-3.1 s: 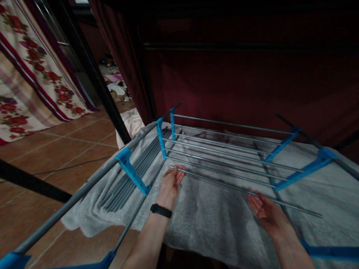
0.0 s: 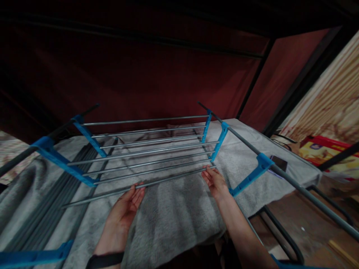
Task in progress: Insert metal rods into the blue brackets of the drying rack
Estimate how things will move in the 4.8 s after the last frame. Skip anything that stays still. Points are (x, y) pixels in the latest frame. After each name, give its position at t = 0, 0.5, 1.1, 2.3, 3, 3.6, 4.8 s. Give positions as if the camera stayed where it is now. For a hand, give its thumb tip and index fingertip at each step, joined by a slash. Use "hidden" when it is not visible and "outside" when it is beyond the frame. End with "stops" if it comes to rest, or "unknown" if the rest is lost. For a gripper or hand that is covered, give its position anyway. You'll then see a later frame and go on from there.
grey metal rod: (153, 183) (165, 184) (167, 182) (168, 182) (165, 183) (164, 184) (167, 181)
left hand: (136, 190)/(136, 185) (145, 190)/(144, 188) (112, 195)/(113, 193) (98, 201)/(99, 199) (126, 192)/(123, 192) (145, 191)/(143, 189) (158, 181)/(155, 185)
right hand: (204, 167)/(209, 168) (202, 174)/(205, 172) (207, 174)/(208, 171) (209, 174)/(210, 170) (205, 174)/(205, 171) (190, 179)/(193, 177) (189, 173)/(189, 175)

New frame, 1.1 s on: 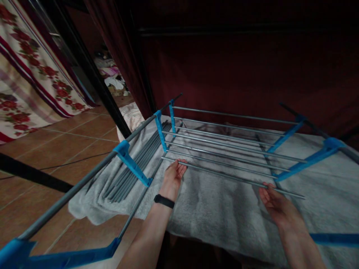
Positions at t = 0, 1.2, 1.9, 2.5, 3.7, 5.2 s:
left hand: (177, 162)/(179, 161) (170, 161)/(171, 160) (186, 164)/(185, 163) (199, 171)/(198, 168) (211, 169)/(209, 171) (173, 162)/(174, 161)
right hand: (267, 189)/(270, 186) (270, 190)/(273, 187) (263, 187)/(267, 184) (246, 183)/(250, 183) (246, 176)/(245, 179) (269, 191)/(269, 186)

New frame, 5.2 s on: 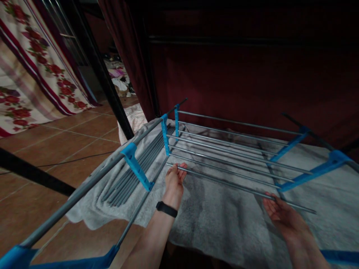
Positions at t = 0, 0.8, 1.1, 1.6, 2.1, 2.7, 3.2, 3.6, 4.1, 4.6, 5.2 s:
grey metal rod: (224, 182) (225, 181) (226, 181) (222, 179) (218, 177) (216, 178) (217, 178) (217, 178) (220, 181) (222, 184) (224, 186)
left hand: (176, 166)/(178, 166) (176, 164)/(174, 165) (176, 164)/(176, 165) (186, 172)/(185, 166) (181, 170)/(180, 166) (179, 171)/(179, 166) (180, 170)/(179, 165) (180, 171)/(179, 165) (164, 167)/(168, 162) (162, 167)/(164, 162) (163, 167)/(164, 160)
right hand: (273, 201)/(274, 195) (278, 199)/(280, 196) (276, 197)/(279, 195) (276, 192)/(281, 194) (290, 197)/(290, 194) (295, 200)/(293, 196) (295, 200)/(292, 196) (297, 203)/(294, 197) (299, 206)/(298, 202) unknown

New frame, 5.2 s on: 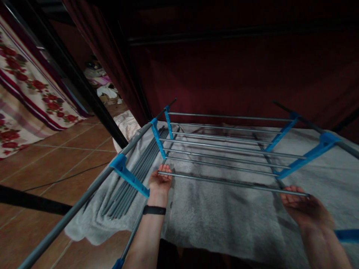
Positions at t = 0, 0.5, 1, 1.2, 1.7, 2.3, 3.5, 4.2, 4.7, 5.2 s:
grey metal rod: (223, 182) (222, 180) (220, 181) (220, 181) (222, 181) (221, 180) (224, 181) (222, 184) (220, 183) (214, 181)
left hand: (160, 172)/(160, 165) (161, 169)/(162, 166) (165, 168)/(166, 167) (172, 169)/(170, 167) (180, 171)/(177, 166) (185, 171)/(181, 166) (219, 186)/(222, 190) (207, 188)/(216, 183) (207, 187)/(218, 182) (200, 181)/(208, 178)

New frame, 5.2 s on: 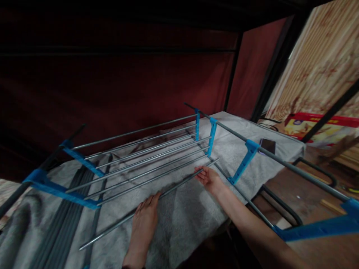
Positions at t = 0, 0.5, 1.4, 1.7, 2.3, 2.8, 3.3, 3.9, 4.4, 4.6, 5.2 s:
grey metal rod: (165, 194) (171, 189) (174, 184) (168, 186) (162, 191) (168, 187) (178, 185) (180, 181) (181, 180) stops
left hand: (151, 205)/(160, 194) (157, 200)/(157, 196) (160, 195)/(160, 194) (157, 196)/(159, 193) (153, 198)/(157, 194) (159, 194)/(164, 191) (165, 195)/(170, 192) (146, 201)/(152, 197) (151, 198)/(156, 197) (151, 197)/(155, 195) (136, 203)/(139, 200)
right hand: (201, 169)/(201, 167) (214, 159)/(214, 159) (216, 153)/(222, 158) (213, 154)/(217, 158) (215, 157)/(214, 157) (206, 163)/(207, 160) (196, 174)/(197, 171) (202, 171)/(201, 168) (200, 172)/(199, 168) (202, 171)/(201, 168) (204, 168)/(204, 166)

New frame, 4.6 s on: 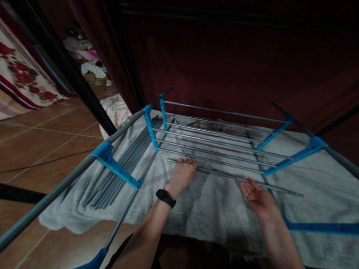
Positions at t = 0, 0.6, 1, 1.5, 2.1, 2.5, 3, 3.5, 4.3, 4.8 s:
grey metal rod: (227, 175) (227, 173) (232, 173) (221, 170) (205, 163) (200, 162) (189, 153) (175, 142) (181, 143) (184, 139)
left hand: (194, 169)/(197, 170) (182, 165)/(183, 164) (180, 160)/(182, 154) (176, 151)/(175, 150) (161, 135)/(161, 134) (147, 129)/(148, 127) (171, 134)/(166, 129) (181, 138)/(176, 132) (191, 145)/(187, 136) (196, 148)/(195, 141)
right hand: (249, 183)/(251, 179) (255, 182)/(257, 179) (253, 181)/(255, 179) (246, 180)/(247, 177) (254, 191)/(257, 184) unknown

